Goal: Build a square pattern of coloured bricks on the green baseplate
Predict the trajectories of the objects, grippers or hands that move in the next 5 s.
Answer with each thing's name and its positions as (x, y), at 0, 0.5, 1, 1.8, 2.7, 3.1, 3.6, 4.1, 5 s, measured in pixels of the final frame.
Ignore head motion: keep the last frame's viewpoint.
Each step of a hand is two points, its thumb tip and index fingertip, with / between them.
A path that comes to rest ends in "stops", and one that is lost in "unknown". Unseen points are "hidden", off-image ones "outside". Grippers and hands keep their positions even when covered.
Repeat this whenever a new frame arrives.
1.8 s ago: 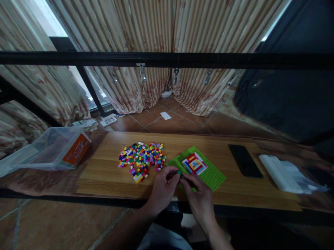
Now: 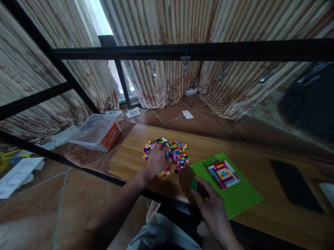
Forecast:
dark green brick: (195, 184) (195, 186) (185, 172) hidden hidden hidden hidden hidden (185, 170)
long light blue brick: hidden hidden hidden (183, 167) (173, 163) (169, 161) (243, 182) (247, 175) (243, 178)
left hand: (166, 158)/(168, 150) (166, 158)/(170, 149) (173, 158)/(173, 150) (187, 174)/(188, 167) unknown
right hand: (193, 189)/(193, 179) (194, 191)/(194, 180) (187, 178)/(183, 165) (188, 167)/(184, 164) (171, 157)/(170, 153) (174, 165)/(171, 162) (247, 189)/(244, 185) (252, 181)/(248, 180) (243, 180)/(243, 177)

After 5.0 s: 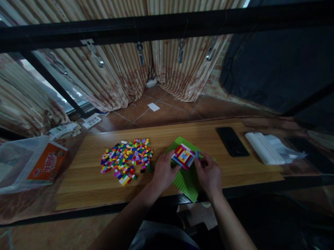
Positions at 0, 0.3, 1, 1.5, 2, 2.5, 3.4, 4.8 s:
green baseplate with brick pattern: (187, 165) (191, 166) stops
long light blue brick: (197, 155) (198, 160) (195, 164) (196, 164) (189, 171) (191, 172) (196, 172) (193, 169)
left hand: (178, 166)/(176, 152) (183, 171)/(178, 157) (185, 173)/(180, 159) (184, 172)/(180, 159) (183, 172)/(180, 158) (186, 172)/(190, 168) (190, 171)/(192, 171) (173, 174)/(174, 160)
right hand: (196, 157)/(198, 154) (197, 161)/(201, 154) (200, 165)/(203, 156) (200, 166)/(202, 163) (196, 171)/(194, 169) (197, 173)/(194, 170) (201, 174)/(197, 170) (208, 169)/(205, 164)

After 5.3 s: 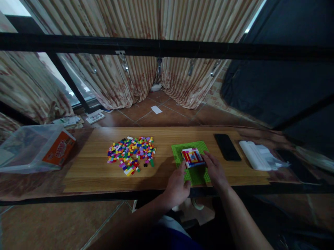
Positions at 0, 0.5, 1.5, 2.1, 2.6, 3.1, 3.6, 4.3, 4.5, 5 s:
green baseplate with brick pattern: (192, 163) (192, 160) (189, 162) (189, 162) (189, 162) (189, 162) (189, 162) (188, 161) (188, 160) (185, 160)
dark green brick: (152, 163) (152, 163) (153, 164) (192, 152) (182, 153) (181, 154) (181, 154) (180, 150) stops
left hand: (189, 183)/(186, 162) (205, 195)/(193, 168) (189, 215)/(190, 203) (170, 175)/(175, 168) (177, 156)/(181, 149) (176, 157)/(181, 152) (179, 161)/(182, 153) (178, 177)/(179, 156) (180, 171)/(179, 154) (187, 171)/(178, 149)
right hand: (205, 155)/(202, 152) (201, 150)/(197, 149) (151, 166)/(152, 164) (194, 154)/(192, 151) (186, 151)/(183, 153) (184, 153)/(182, 152) (184, 153)/(181, 153) (205, 162)/(201, 160) (197, 163)/(194, 160) (194, 153)/(191, 154)

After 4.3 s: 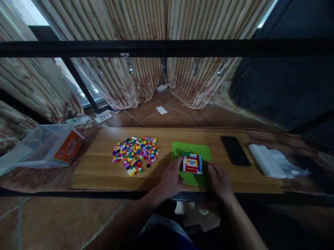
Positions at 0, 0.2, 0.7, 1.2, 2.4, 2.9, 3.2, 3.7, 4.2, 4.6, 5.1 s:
yellow brick: (133, 172) (133, 172) (133, 172) (133, 172) (133, 172) (133, 172) (133, 172) (133, 172) (132, 170) (148, 177) (158, 180)
white brick: (131, 170) (131, 170) (131, 170) (131, 170) (131, 170) (131, 170) (131, 170) (131, 170) (131, 170) (144, 177) (156, 181)
small green brick: hidden hidden hidden hidden hidden hidden hidden hidden hidden (147, 174) (152, 179)
left hand: (181, 179)/(182, 158) (184, 173)/(183, 155) (191, 174)/(182, 150) (192, 175)/(182, 151) (174, 176)/(171, 158) (169, 182)/(171, 168) (151, 189)/(155, 179) (133, 178)/(130, 171) (133, 173)/(131, 166) (149, 181)/(145, 171) (158, 182)/(158, 180)
right hand: (210, 165)/(206, 162) (201, 166)/(198, 162) (199, 156)/(195, 155) (199, 158)/(198, 157) (199, 157)/(196, 154) (203, 156)/(198, 154) (204, 157)/(200, 154) (202, 158)/(203, 155) (188, 168)/(188, 164) (147, 179)/(147, 176) (159, 178)/(157, 174)

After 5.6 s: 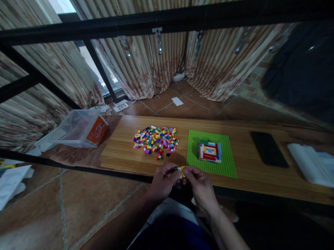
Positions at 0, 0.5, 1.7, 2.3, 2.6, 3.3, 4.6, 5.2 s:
yellow brick: (183, 172) (202, 166) (231, 152) (213, 142) stops
white brick: (180, 172) (165, 162) hidden hidden hidden hidden (170, 163) (177, 174)
small green brick: (176, 169) (162, 159) (154, 153) (155, 153) (155, 153) (155, 154) (167, 161) (175, 168)
left hand: (184, 171)/(183, 175) (168, 160)/(166, 162) (157, 155)/(156, 153) (157, 154)/(156, 153) (157, 154)/(156, 153) (157, 154)/(157, 153) (168, 165)/(169, 159) (179, 169)/(178, 172)
right hand: (184, 169)/(182, 173) (205, 168)/(202, 167) (235, 151)/(231, 152) (217, 141)/(213, 142) (215, 141)/(213, 142) (214, 141)/(213, 143) (178, 166)/(176, 163) (179, 170)/(178, 171)

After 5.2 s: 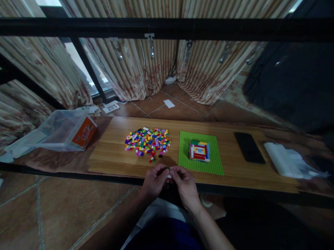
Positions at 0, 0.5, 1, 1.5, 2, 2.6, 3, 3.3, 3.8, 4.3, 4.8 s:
white brick: (169, 174) (173, 173) (174, 170) (187, 172) (217, 164) (210, 156) stops
left hand: (171, 170)/(170, 173) (174, 168)/(173, 172) (172, 167)/(173, 167) (152, 150)/(153, 150) stops
right hand: (171, 170)/(170, 171) (176, 169)/(174, 171) (176, 167)/(174, 169) (189, 171)/(188, 166) (218, 164)/(220, 165) (210, 157)/(212, 160) (210, 156)/(211, 159) (211, 155)/(210, 159) (210, 155)/(210, 157) stops

